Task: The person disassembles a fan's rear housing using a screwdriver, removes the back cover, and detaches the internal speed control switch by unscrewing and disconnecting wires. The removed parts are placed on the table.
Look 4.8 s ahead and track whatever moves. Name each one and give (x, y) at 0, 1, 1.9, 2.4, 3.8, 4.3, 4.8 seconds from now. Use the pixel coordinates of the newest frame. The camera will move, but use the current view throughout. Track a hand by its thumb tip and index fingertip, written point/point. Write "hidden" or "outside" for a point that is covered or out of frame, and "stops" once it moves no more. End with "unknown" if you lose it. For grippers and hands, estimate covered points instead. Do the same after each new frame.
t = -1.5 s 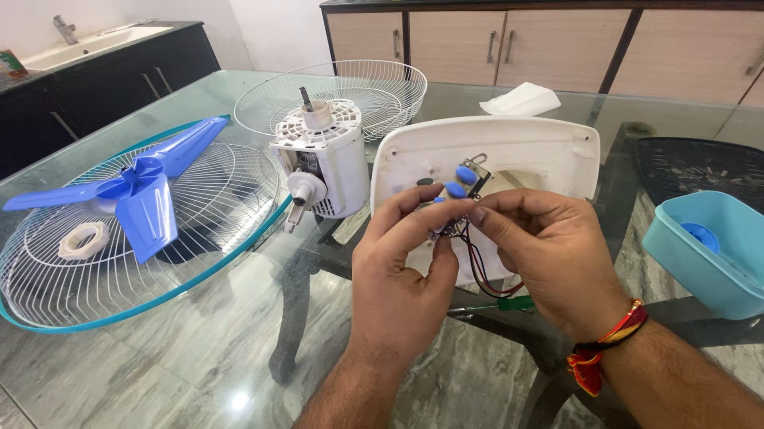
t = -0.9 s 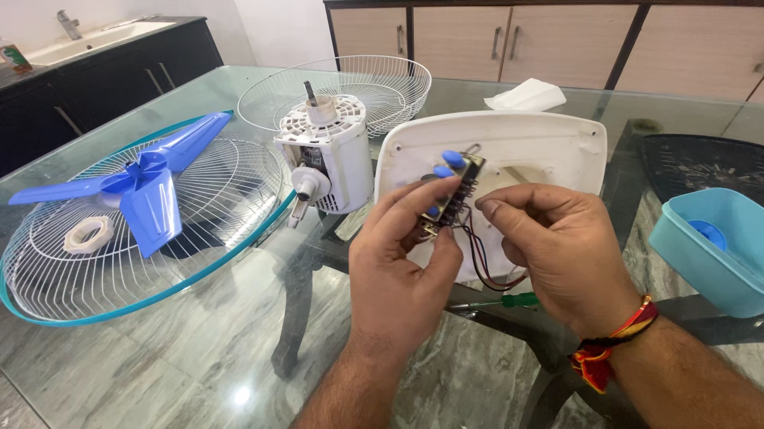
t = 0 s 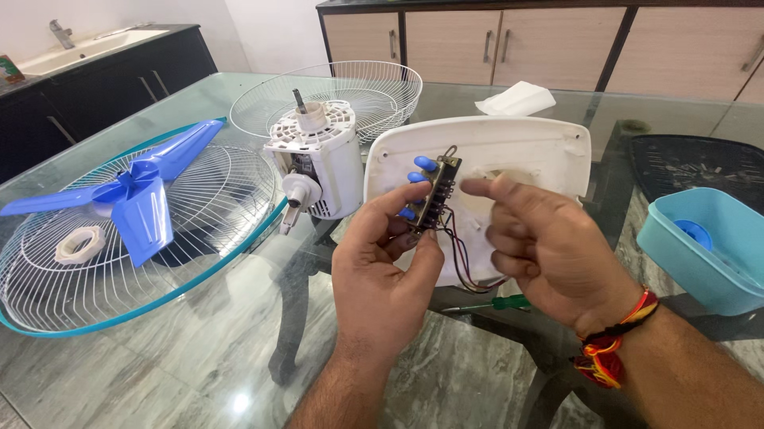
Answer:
speed control switch with blue buttons and wires: (434, 194) (428, 192) (425, 189) (432, 192) (454, 210) (451, 243) (450, 302)
left hand: (431, 239)/(425, 188) (423, 237)/(417, 185) (421, 234)/(410, 185) (424, 239)/(418, 189) (440, 255)/(443, 206) (435, 232)/(439, 216) (459, 251)/(439, 232)
right hand: (511, 184)/(472, 196) (505, 200)/(490, 218) (519, 163)/(496, 180) (582, 40)/(545, 123) (488, 246)/(478, 237) (485, 242)/(475, 235) (477, 269)/(465, 264)

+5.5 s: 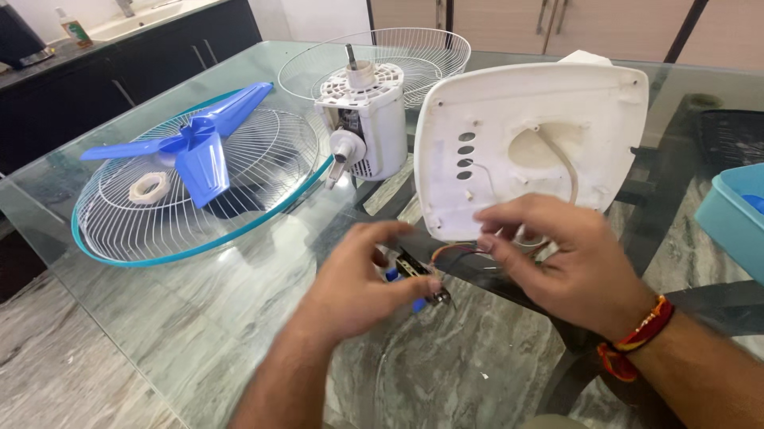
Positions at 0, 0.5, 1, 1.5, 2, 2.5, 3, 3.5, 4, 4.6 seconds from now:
speed control switch with blue buttons and wires: (417, 278) (407, 283) (407, 283) (407, 283) (407, 283) (415, 287) (401, 272) (400, 271) (396, 269) (397, 259)
left hand: (439, 283)/(407, 227) (531, 371)/(537, 357) (546, 385)/(548, 371) (557, 407)/(555, 394) (379, 209)/(378, 214) (446, 316)/(426, 268) (428, 288)/(414, 251) (431, 286)/(415, 247) (427, 286)/(413, 246) (418, 270)/(415, 235)
right hand: (487, 244)/(479, 220) (627, 91)/(587, 101) outside/(612, 24) (510, 226)/(508, 216) (476, 261)/(468, 243) (463, 282)/(445, 256) (469, 284)/(460, 253) (505, 263)/(499, 253) (437, 224)/(431, 212) (441, 249)/(436, 239)

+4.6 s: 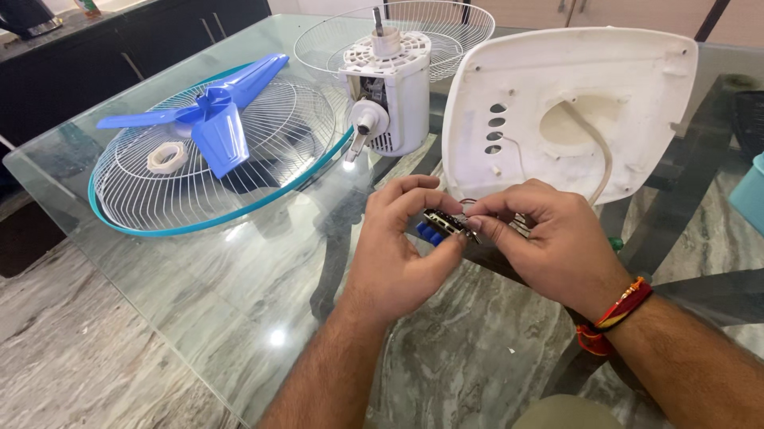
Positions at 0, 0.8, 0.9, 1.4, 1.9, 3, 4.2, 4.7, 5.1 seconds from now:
speed control switch with blue buttons and wires: (443, 225) (433, 232) (434, 235) (433, 235) (436, 228) (440, 231) (428, 226) (424, 222) (419, 224)
left hand: (456, 243)/(454, 206) (449, 243)/(454, 220) (452, 244)/(459, 225) (455, 234)/(454, 223) (437, 236)/(435, 226) (436, 219)/(427, 213) (449, 255)/(430, 191) (442, 251)/(424, 189) (437, 253)/(422, 190)
right hand: (479, 223)/(474, 213) (479, 235)/(471, 223) (478, 235)/(473, 224) (474, 239)/(469, 229) (472, 234)/(467, 224) (470, 235)/(469, 224) (471, 246)/(467, 233) (483, 241)/(482, 233) (473, 241)/(476, 242)

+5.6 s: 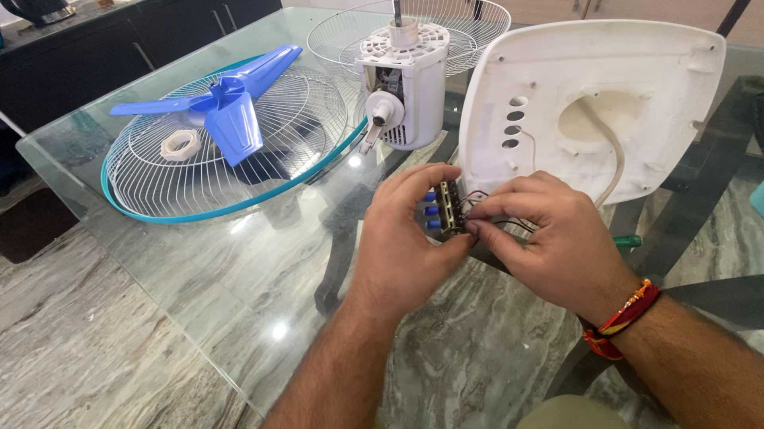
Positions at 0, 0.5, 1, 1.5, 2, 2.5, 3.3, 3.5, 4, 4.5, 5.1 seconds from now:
speed control switch with blue buttons and wires: (446, 207) (447, 205) (448, 216) (444, 216) (450, 210) (442, 213) (423, 211) (426, 211) (422, 209) (426, 220) (421, 226)
left hand: (466, 235)/(453, 170) (465, 237)/(450, 171) (460, 243)/(462, 198) (466, 225)/(452, 215) (446, 209)/(448, 202) (448, 222)/(423, 169) (433, 202)/(419, 193) (436, 203)/(419, 196) (436, 205)/(417, 197) (431, 206)/(418, 183) (424, 206)/(420, 185)
right hand: (478, 232)/(474, 214) (481, 237)/(463, 221) (478, 225)/(470, 206) (477, 227)/(471, 212) (472, 229)/(467, 208) (468, 228)/(468, 213) (466, 230)/(466, 207) (469, 230)/(466, 204) (466, 242)/(450, 224) (474, 231)/(475, 213) (481, 236)/(469, 226)

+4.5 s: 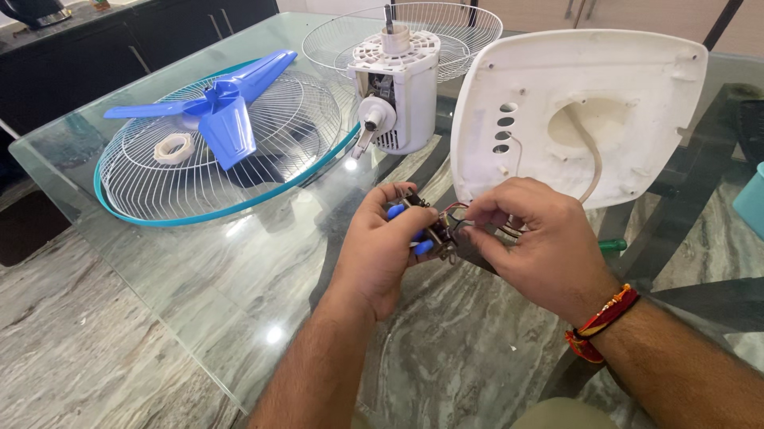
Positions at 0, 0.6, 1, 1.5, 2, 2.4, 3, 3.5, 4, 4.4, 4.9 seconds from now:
speed control switch with blue buttons and wires: (424, 224) (419, 230) (411, 213) (424, 213) (432, 214) (435, 204) (435, 195) (440, 194) (418, 186) (418, 186) (435, 191)
left hand: (429, 210)/(416, 187) (422, 210)/(418, 190) (426, 224)/(401, 172) (439, 238)/(424, 168) (438, 237)/(437, 174) (447, 227)/(434, 164) (452, 228)/(427, 149) (457, 235)/(431, 142) (431, 209)/(408, 143) (427, 207)/(414, 150) (446, 222)/(434, 150)
right hand: (471, 235)/(472, 217) (478, 240)/(467, 231) (465, 261)/(462, 253) (461, 238)/(455, 219) (470, 229)/(462, 215) (471, 226)/(469, 210) (473, 221)/(471, 208) (457, 234)/(470, 210) (473, 228)/(472, 218) (473, 225)/(469, 210) (468, 225)/(461, 210)

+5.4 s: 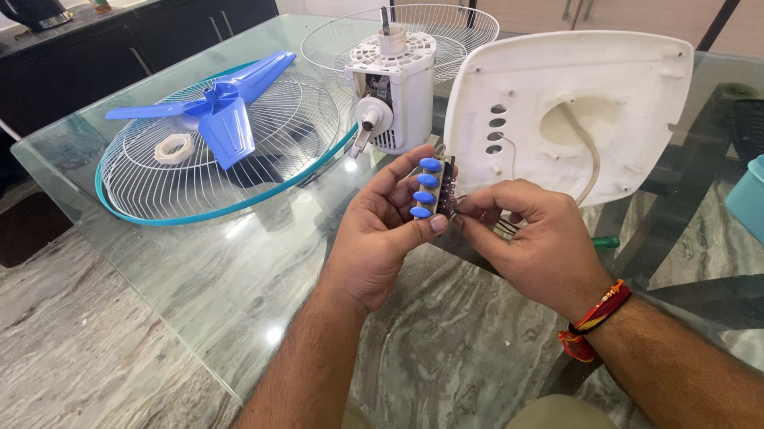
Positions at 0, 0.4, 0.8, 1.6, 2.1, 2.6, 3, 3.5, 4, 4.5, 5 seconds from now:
left hand: (443, 227)/(428, 150) (440, 225)/(422, 155) (446, 229)/(426, 155) (449, 223)/(429, 158) (455, 234)/(439, 164) (453, 224)/(430, 161) (449, 226)/(430, 163) (442, 216)/(425, 162) (450, 222)/(434, 166) stops
right hand: (466, 224)/(462, 208) (468, 225)/(457, 202) (462, 222)/(454, 210) (471, 215)/(466, 194) (474, 217)/(466, 203) (476, 213)/(475, 193) (476, 212)/(477, 194) (473, 218)/(468, 196) (472, 216)/(466, 198) (471, 215)/(470, 193) (473, 219)/(467, 202)

